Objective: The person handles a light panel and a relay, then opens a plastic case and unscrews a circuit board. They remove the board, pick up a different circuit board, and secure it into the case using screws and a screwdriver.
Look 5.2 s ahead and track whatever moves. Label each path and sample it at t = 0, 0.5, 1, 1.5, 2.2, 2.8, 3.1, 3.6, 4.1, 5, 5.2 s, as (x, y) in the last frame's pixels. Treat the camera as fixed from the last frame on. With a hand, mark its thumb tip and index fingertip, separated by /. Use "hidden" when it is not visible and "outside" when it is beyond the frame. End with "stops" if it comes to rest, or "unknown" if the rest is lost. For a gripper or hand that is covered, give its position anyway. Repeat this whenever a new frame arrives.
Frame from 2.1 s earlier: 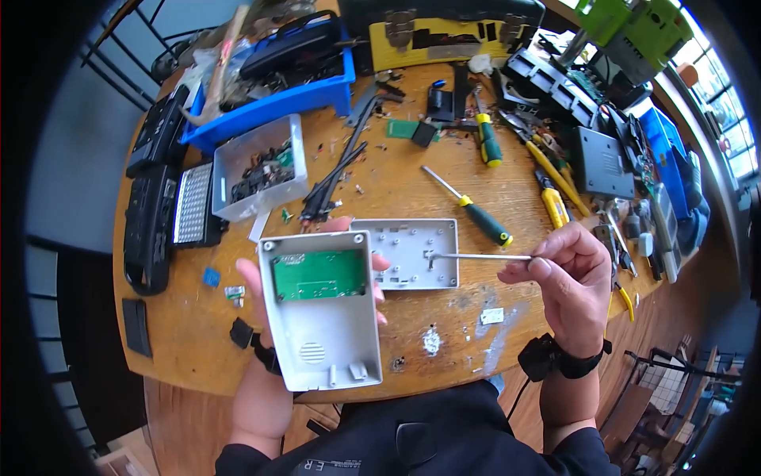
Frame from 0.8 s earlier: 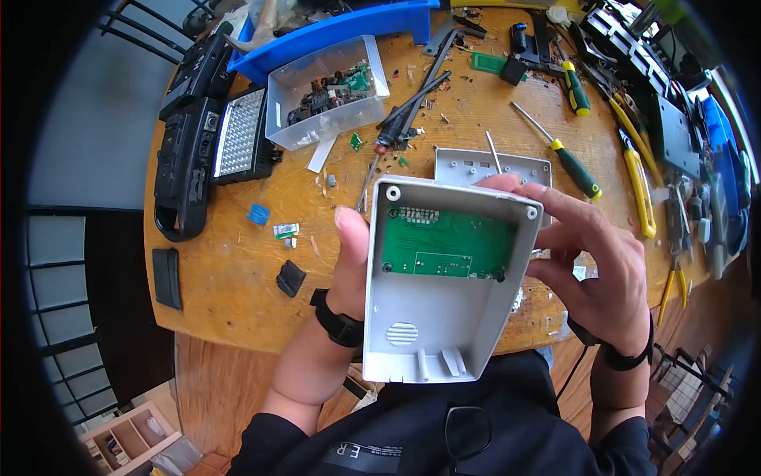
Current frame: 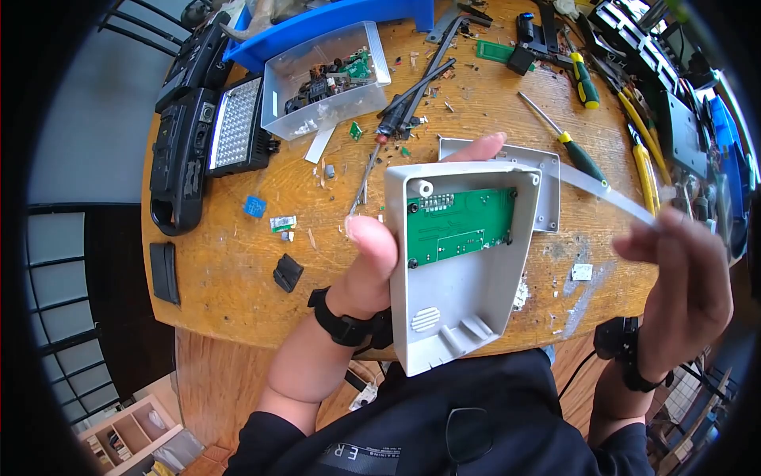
white plastic case with green circuit board: (458, 264) (462, 252) (465, 243) (466, 234) (474, 244) (467, 241) (469, 242) (474, 234) (462, 224) (471, 227) (469, 228)
silver hex key: (606, 195) (506, 253) (502, 260) (500, 345) (501, 318) (534, 294) (532, 293) (520, 267) (508, 250) (531, 240) (524, 252)
left hand: (309, 225)/(494, 150) (298, 255)/(485, 144) (308, 278)/(476, 142) (321, 341)/(444, 123) (312, 341)/(475, 139) (299, 331)/(475, 137) (317, 320)/(463, 136) (354, 286)/(462, 129) (339, 256)/(443, 118) (342, 263)/(453, 121) (340, 263)/(452, 124)
right hand: (670, 236)/(658, 207) (594, 274)/(588, 259) (577, 293)/(584, 271) (533, 423)/(534, 370) (544, 395)/(548, 332) (545, 331)/(577, 277) (547, 357)/(554, 320) (542, 384)/(548, 301) (567, 290)/(569, 252) (570, 275)/(594, 226) (554, 312)/(579, 269)

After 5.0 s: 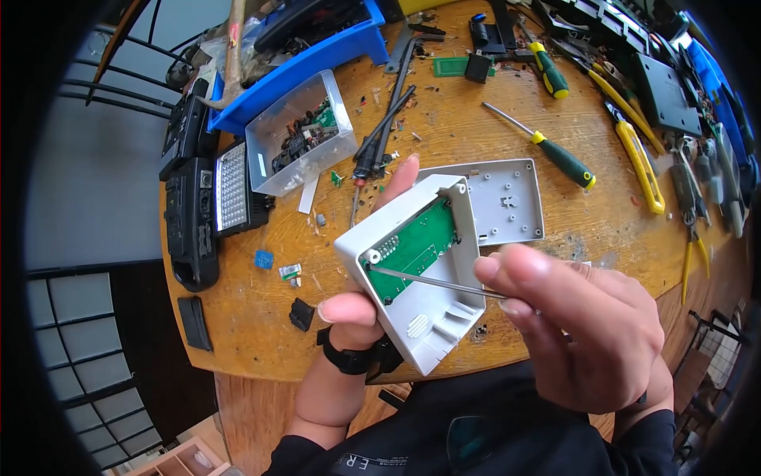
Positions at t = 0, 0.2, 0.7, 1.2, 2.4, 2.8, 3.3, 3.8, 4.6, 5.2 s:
silver hex key: (447, 284) (442, 296) (465, 323) (452, 335) (457, 312) (466, 307) (460, 312) (469, 336) (430, 339) (457, 320)
left hand: (291, 324)/(403, 162) (291, 323)/(404, 165) (325, 333)/(415, 171) (331, 338)/(425, 182) (321, 343)/(405, 167) (341, 353)/(410, 169) (335, 360)/(392, 169) (338, 367)/(392, 174) (318, 358)/(385, 169) (308, 363)/(380, 170)
right hand: (505, 306)/(507, 263) (494, 342)/(486, 310) (499, 385)/(507, 353) (490, 369)/(478, 317) (494, 359)/(490, 298) (506, 332)/(500, 285) (486, 382)/(488, 334) (481, 439)/(473, 367) (501, 376)/(484, 355) (503, 351)/(511, 318)

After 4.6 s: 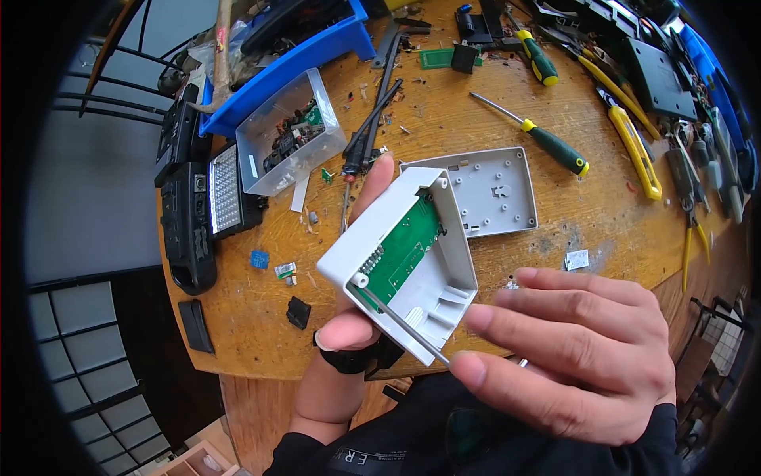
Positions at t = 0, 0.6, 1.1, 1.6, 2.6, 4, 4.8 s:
silver hex key: (411, 332) (439, 313) (436, 319) (432, 309) (433, 315) (453, 309) (442, 317)
right hand: (487, 370)/(466, 348) (489, 344)/(494, 310) (478, 376)/(502, 321) (489, 358)/(467, 346) (519, 325)/(489, 310) (474, 395)/(487, 340) (501, 348)/(494, 328)

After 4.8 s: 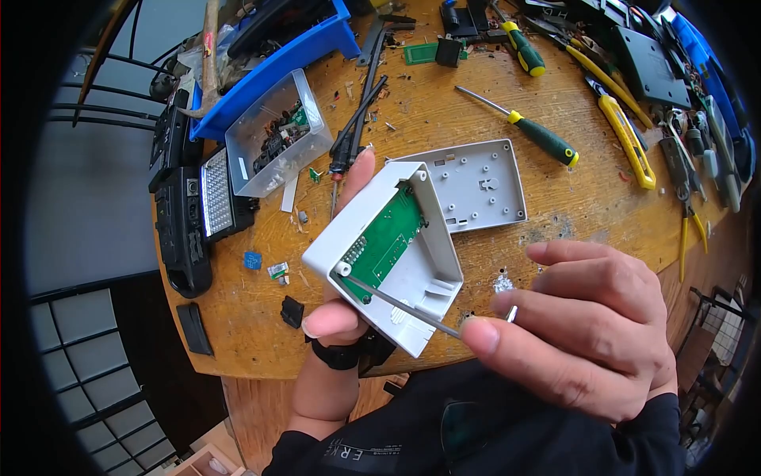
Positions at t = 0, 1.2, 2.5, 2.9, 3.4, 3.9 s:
silver hex key: (419, 314) (427, 306) (429, 304) (438, 296) (438, 292) (418, 296)
left hand: (280, 350)/(364, 160) (279, 341)/(361, 160) (311, 352)/(366, 158) (325, 353)/(378, 160) (320, 345)/(379, 159) (278, 322)/(370, 160)
right hand: (481, 345)/(469, 325) (460, 381)/(465, 336) (483, 331)/(489, 312) (493, 308)/(495, 309) (487, 312)/(501, 268) (480, 369)/(475, 367)

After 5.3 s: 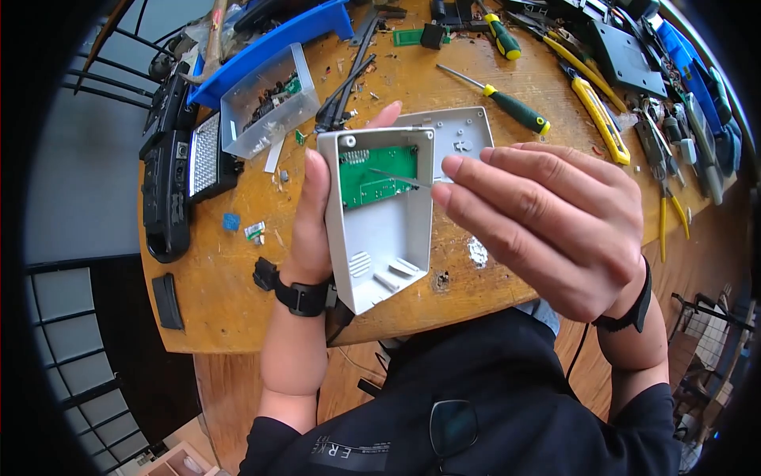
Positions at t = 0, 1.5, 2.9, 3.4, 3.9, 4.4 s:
white plastic case with green circuit board: (378, 218) (362, 208) (404, 235) (380, 246) (395, 229) (396, 235)
silver hex key: (410, 181) hidden (547, 134) stops
left hand: (289, 140)/(392, 112) (237, 181)/(359, 107) (281, 166)/(410, 151) (329, 146)/(405, 163) (315, 139)/(404, 147) (309, 143)/(415, 154)
right hand: (484, 220)/(458, 183) (486, 107)/(489, 95) (416, 186)/(402, 157) (417, 197)/(404, 165) (396, 192)/(394, 180) (404, 198)/(392, 188)

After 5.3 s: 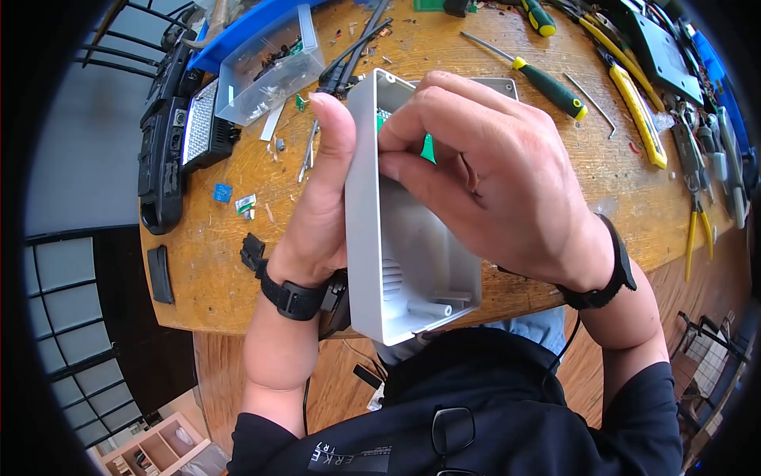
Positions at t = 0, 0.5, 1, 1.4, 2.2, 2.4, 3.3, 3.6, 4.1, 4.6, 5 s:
white plastic case with green circuit board: (407, 208) (398, 189) (387, 169) (392, 190) (400, 214) (400, 202) (389, 179) (391, 197) (395, 209) (346, 168) (349, 170)
left hand: (289, 98)/(429, 116) (292, 117)/(400, 113) (337, 171)/(366, 89) (302, 175)/(385, 112) (263, 121)/(416, 105) (235, 136)/(406, 110) (376, 183)/(400, 64) (303, 184)/(409, 77) (206, 154)/(424, 126) (164, 184)/(299, 46) (170, 197)/(298, 47)
right hand: (403, 163)/(403, 150) (397, 166)/(406, 150) (405, 176)/(410, 163) (402, 172)/(404, 159) (403, 163)/(397, 147) (399, 170)/(398, 158) (433, 220)/(417, 209) (432, 220)/(414, 203) (418, 176)/(425, 169) (438, 119)/(428, 97) (439, 128)/(434, 107)

